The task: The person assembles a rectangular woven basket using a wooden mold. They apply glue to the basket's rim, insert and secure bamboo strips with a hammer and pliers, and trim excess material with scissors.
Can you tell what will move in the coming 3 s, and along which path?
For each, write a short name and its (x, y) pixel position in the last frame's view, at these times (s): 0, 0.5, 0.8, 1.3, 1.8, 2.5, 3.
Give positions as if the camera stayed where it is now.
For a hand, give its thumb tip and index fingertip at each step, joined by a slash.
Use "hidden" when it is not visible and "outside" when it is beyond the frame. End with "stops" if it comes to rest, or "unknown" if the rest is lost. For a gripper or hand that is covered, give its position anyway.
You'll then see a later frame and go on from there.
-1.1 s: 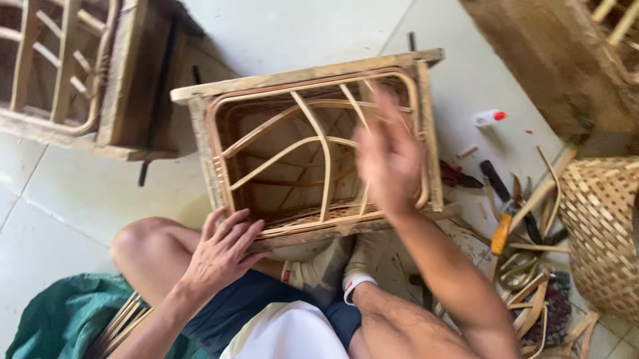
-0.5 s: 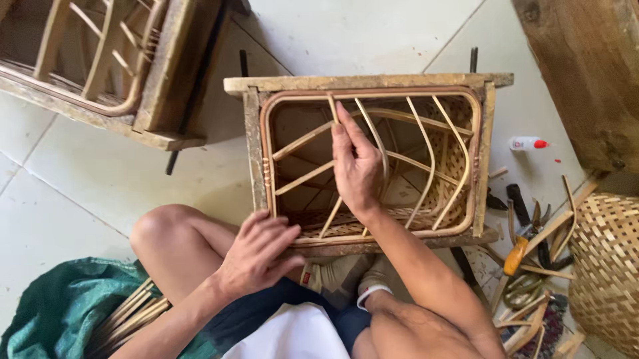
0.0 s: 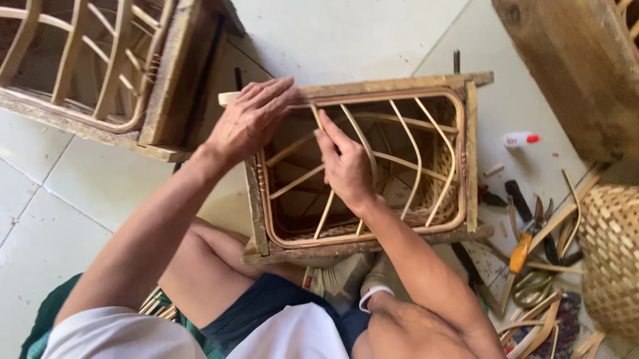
wooden mold holding a rectangular basket: (359, 165) (342, 172) (343, 181) (348, 175) (367, 173) (377, 176) (380, 176)
thin curved bamboo strip: (578, 210) (578, 210) (578, 210) (563, 210) (479, 187) (346, 185) (346, 189)
left hand: (286, 112)/(300, 88) (260, 126)/(300, 106) (262, 138)/(275, 124) (283, 271)/(281, 241) (308, 265)/(306, 236) (262, 192)/(260, 179) (297, 121)/(295, 102)
right hand: (316, 136)/(318, 112) (299, 138)/(294, 119) (337, 166)/(338, 141) (554, 186)/(558, 181) (463, 150)/(466, 141) (315, 145)/(318, 113) (317, 142)/(320, 110)

